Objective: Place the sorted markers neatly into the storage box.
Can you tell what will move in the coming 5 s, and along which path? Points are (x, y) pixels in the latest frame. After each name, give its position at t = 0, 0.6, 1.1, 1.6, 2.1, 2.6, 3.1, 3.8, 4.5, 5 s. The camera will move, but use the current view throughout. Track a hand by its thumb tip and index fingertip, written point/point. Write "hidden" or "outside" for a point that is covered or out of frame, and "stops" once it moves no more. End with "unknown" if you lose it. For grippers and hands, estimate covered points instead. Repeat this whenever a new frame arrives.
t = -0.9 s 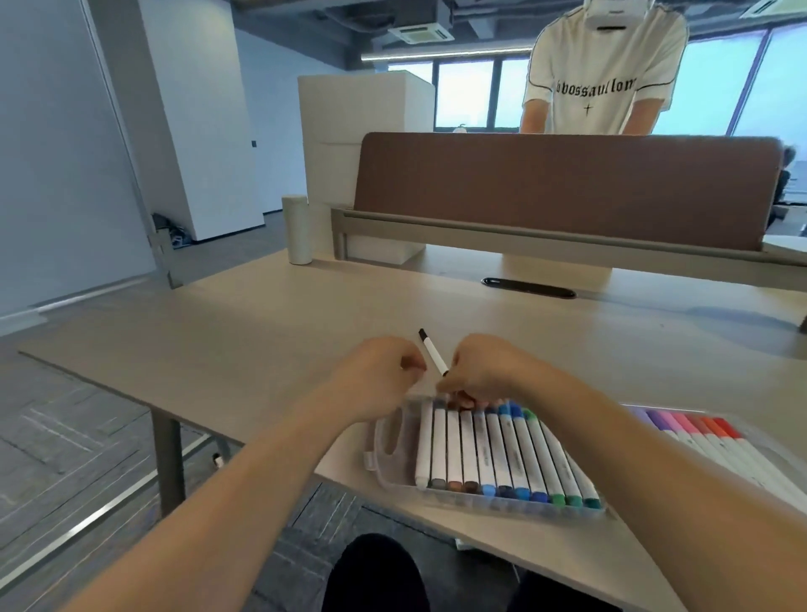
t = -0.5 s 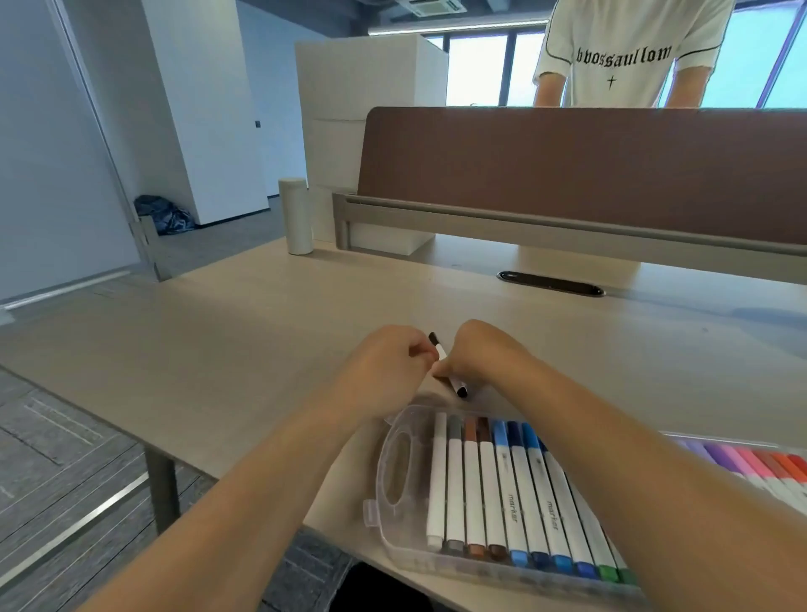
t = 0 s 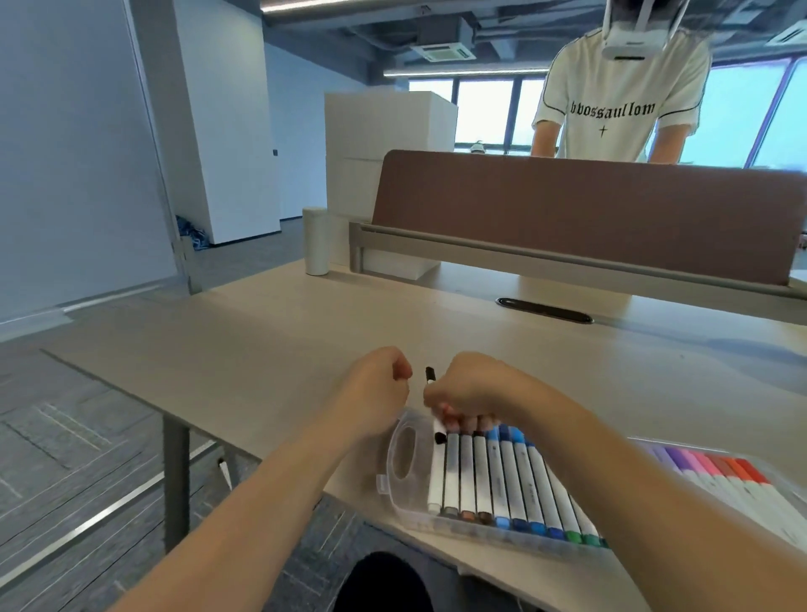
white marker with black cap: (435, 406) (424, 468) (425, 467) (429, 466) (429, 466) (429, 466) (429, 466) hidden hidden hidden
clear plastic marker case: (574, 492) (574, 492) (574, 492) (574, 492) (574, 492) (689, 501) (502, 464) (478, 461) (440, 376) (437, 375)
left hand: (397, 380)/(410, 377) (438, 460)/(439, 437) (437, 467)/(441, 448) (670, 463)/(635, 443) (762, 520)/(723, 524) outside/(803, 383) (465, 386)/(465, 423) (402, 471)/(403, 486) (444, 273)/(413, 301) (422, 254)/(421, 273)
right hand: (437, 402)/(448, 424) (428, 443)/(456, 465) (433, 446)/(456, 459) (641, 457)/(702, 486) outside outside (526, 397)/(533, 434) (475, 406)/(475, 413) (491, 292)/(494, 294) (486, 284)/(480, 289)

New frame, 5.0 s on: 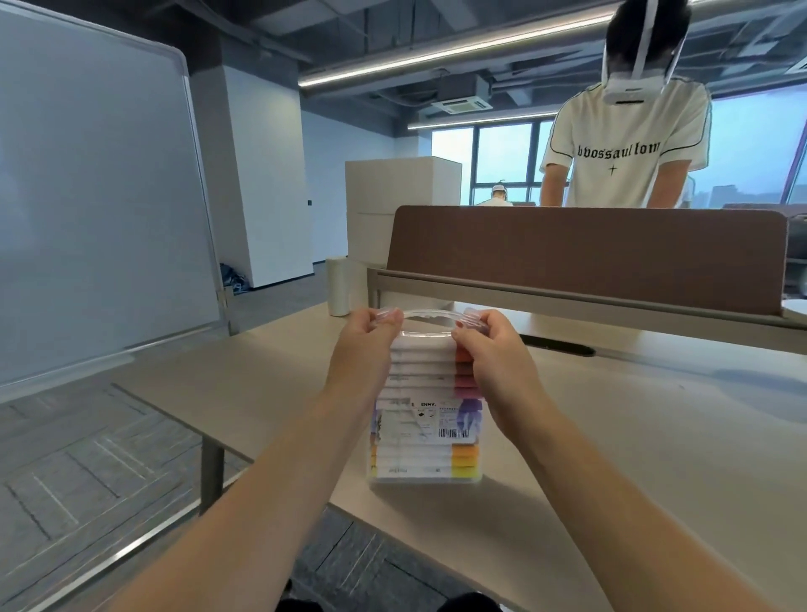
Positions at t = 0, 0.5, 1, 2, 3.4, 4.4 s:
clear plastic marker case: (426, 401) (428, 401) (427, 406) (11, 344) (27, 355) (35, 360)
left hand: (400, 302)/(404, 316) (392, 323)/(399, 327) (389, 328)/(396, 333) outside outside outside
right hand: (456, 323)/(453, 328) (468, 310)/(459, 330) (480, 309)/(461, 332) (122, 278)/(94, 300) (68, 355)/(105, 326) (77, 361)/(98, 344)

